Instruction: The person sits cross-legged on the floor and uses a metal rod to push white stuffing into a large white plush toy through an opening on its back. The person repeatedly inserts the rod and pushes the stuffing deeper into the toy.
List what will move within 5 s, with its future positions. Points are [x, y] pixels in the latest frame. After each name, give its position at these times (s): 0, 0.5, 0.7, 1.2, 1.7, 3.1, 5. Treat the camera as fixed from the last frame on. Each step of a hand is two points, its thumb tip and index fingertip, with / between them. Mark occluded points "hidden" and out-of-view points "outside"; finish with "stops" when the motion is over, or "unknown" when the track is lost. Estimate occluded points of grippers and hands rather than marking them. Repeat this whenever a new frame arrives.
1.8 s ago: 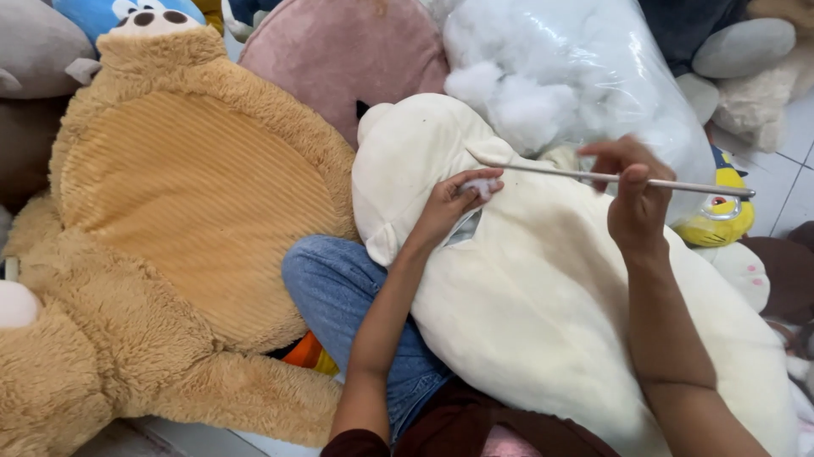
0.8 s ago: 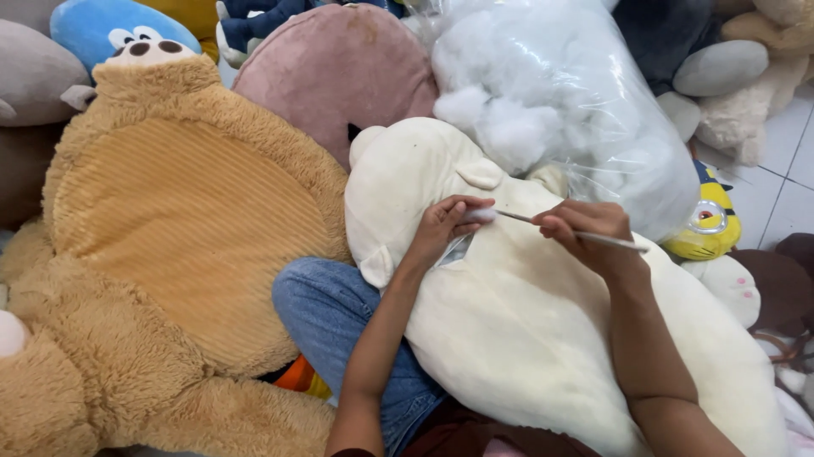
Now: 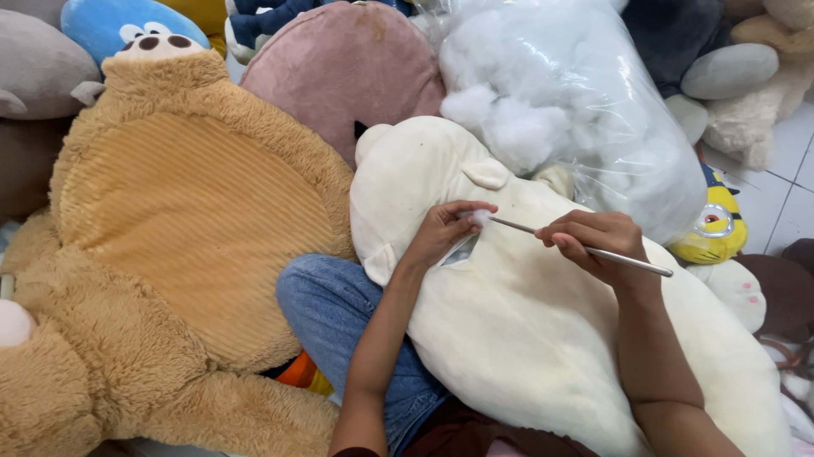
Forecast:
thin metal rod: [579, 245] [579, 239] [574, 249] [591, 246] [536, 282] [576, 134] [540, 136]
tuft of white stuffing: [480, 217] [478, 226] [477, 217] [484, 260] [483, 251] hidden hidden
left hand: [478, 219]/[486, 202] [469, 229]/[485, 217] [469, 219]/[485, 202] [481, 257]/[491, 250] [479, 250]/[489, 243] [500, 278]/[492, 244] outside
right hand: [552, 235]/[544, 241] [559, 226]/[544, 240] [549, 244]/[542, 244] [566, 233]/[554, 260] [502, 275]/[522, 277] [549, 154]/[562, 148] [533, 150]/[533, 143]

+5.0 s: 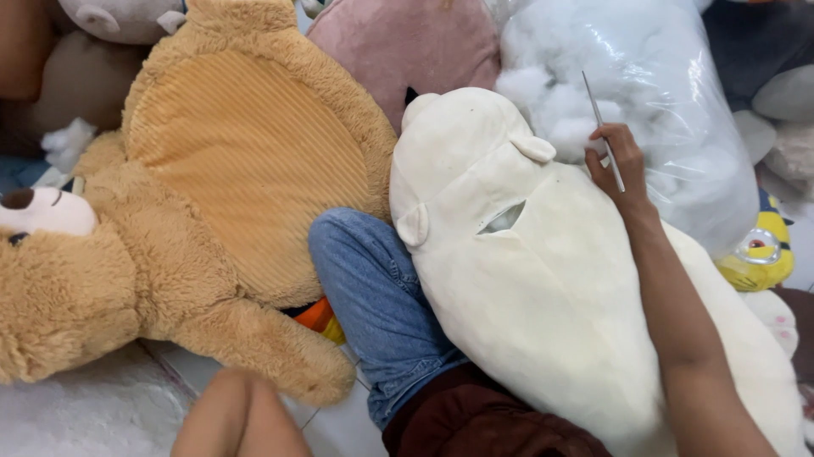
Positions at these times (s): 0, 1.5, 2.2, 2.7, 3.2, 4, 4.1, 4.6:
thin metal rod: [603, 132] [627, 139] [607, 184] [611, 187] [597, 193] [579, 200] [590, 198] [582, 223]
tuft of white stuffing: hidden hidden [496, 144] [504, 153] [501, 154] [512, 157] [506, 160] [518, 164]
left hand: outside/[229, 441] [574, 152]/[583, 94] [504, 159]/[503, 138] [488, 150]/[501, 142] [497, 157]/[497, 145] [504, 165]/[505, 145] [502, 163]/[509, 152] [506, 162]/[518, 156]
right hand: [592, 146]/[594, 138] [602, 155]/[617, 143] [674, 184]/[582, 185] [660, 185]/[582, 189] [622, 196]/[565, 192] [582, 211]/[560, 197] [605, 210]/[566, 198] [565, 229]/[564, 217]

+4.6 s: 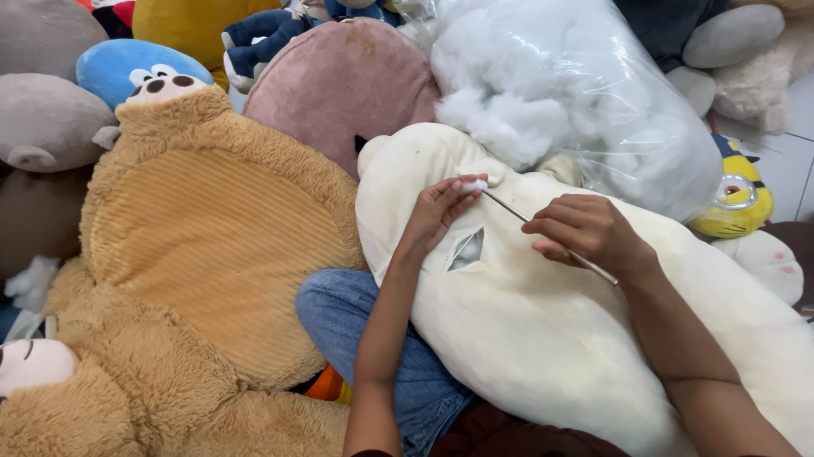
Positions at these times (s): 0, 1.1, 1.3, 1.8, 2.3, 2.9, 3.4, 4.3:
thin metal rod: [547, 235] [535, 245] [528, 244] [557, 257] [551, 264] [540, 267] [508, 237] [484, 252]
tuft of white stuffing: [473, 188] [471, 191] [471, 188] [481, 243] [492, 254] [499, 259] hidden hidden
left hand: [464, 185]/[474, 176] [468, 184]/[474, 175] [466, 183]/[472, 175] [476, 241]/[479, 238] [484, 264]/[488, 256] [508, 275]/[491, 260] [510, 267]/[491, 247] [519, 266]/[489, 268]
right hand: [532, 246]/[530, 231] [511, 255]/[518, 238] [505, 252]/[514, 236] [522, 260]/[537, 258] [526, 249]/[557, 266] [513, 253]/[546, 265] [484, 245]/[499, 242] [485, 258]/[491, 254]

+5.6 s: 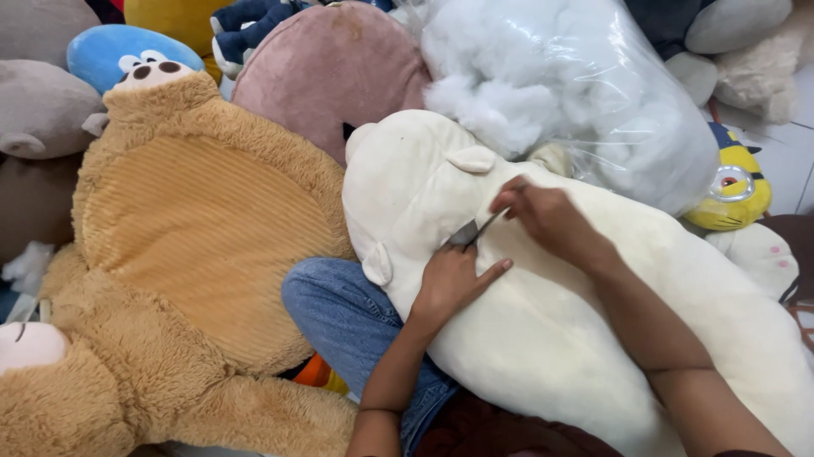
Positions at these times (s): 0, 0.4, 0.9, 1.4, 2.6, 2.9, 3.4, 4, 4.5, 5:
thin metal rod: [493, 217] [477, 221] [456, 220] [477, 219] [457, 241] [451, 238] [467, 219] [527, 175] [540, 116] [564, 106]
tuft of white stuffing: hidden hidden hidden hidden hidden hidden hidden hidden [470, 117] [453, 119]
left hand: [514, 260]/[474, 252] [520, 255]/[473, 242] [508, 266]/[467, 270] [510, 261]/[474, 267] [503, 263]/[465, 279] [491, 267]/[468, 249] [505, 257]/[460, 272] [484, 128]/[484, 102] [465, 120]/[465, 108] [444, 113]/[446, 106]
right hand: [502, 199]/[500, 205] [469, 225]/[480, 225] [453, 231]/[464, 228] [469, 209]/[476, 212] [460, 239]/[468, 238] [451, 238]/[457, 232] [461, 211]/[471, 212] [550, 151]/[542, 164] [577, 97]/[556, 110] [617, 95]/[586, 106]

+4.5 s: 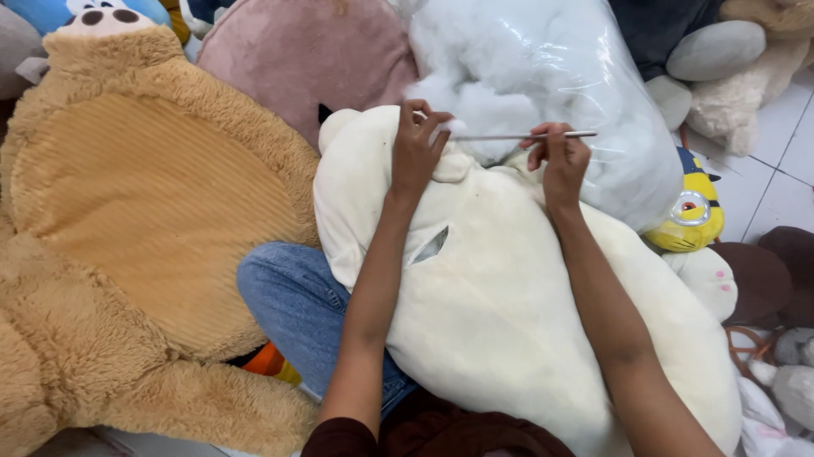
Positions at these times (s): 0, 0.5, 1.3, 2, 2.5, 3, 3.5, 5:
thin metal rod: [521, 136] [546, 130] [503, 157] [514, 154] [500, 163] [502, 166] [499, 152] [470, 203]
tuft of white stuffing: [452, 127] [434, 126] [361, 124] [407, 146] [408, 157] [411, 155] [406, 148] [426, 159]
left hand: [446, 129]/[447, 117] [425, 119]/[428, 112] [354, 125]/[355, 112] [407, 155]/[412, 128] [413, 153]/[418, 137] [410, 151]/[408, 157] [410, 155]/[408, 133] [425, 155]/[428, 142]
right hand: [560, 121]/[537, 131] [599, 127]/[567, 133] [536, 142]/[518, 155] [578, 140]/[548, 150] [545, 161]/[519, 163] [538, 166]/[516, 166] [547, 147]/[519, 152] [470, 218]/[469, 208]

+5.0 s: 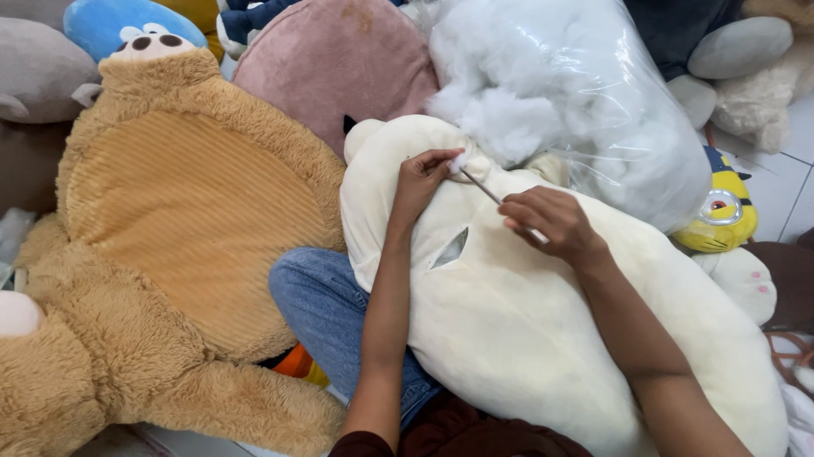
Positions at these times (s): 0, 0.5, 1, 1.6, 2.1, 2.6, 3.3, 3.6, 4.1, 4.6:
thin metal rod: [502, 204] [536, 148] [561, 158] [499, 225] [551, 156] [544, 148] [506, 242] [473, 248] [478, 239] [579, 221]
tuft of white stuffing: [457, 164] [445, 151] [464, 199] [470, 190] [453, 165] [455, 166] hidden hidden hidden hidden
left hand: [453, 161]/[456, 147] [440, 160]/[439, 140] [456, 202]/[467, 190] [469, 188]/[474, 174] [452, 174]/[454, 150] [445, 171]/[451, 156] [467, 254]/[481, 250] [476, 269]/[468, 255] [511, 282]/[477, 253] [499, 283]/[466, 265]
right hand: [503, 219]/[501, 209] [576, 138]/[549, 144] [613, 130]/[576, 149] [491, 244]/[493, 226] [600, 144]/[568, 152] [599, 127]/[570, 137] [496, 239]/[505, 239] [468, 261]/[479, 254] [474, 247]/[487, 251] [607, 204]/[585, 212]

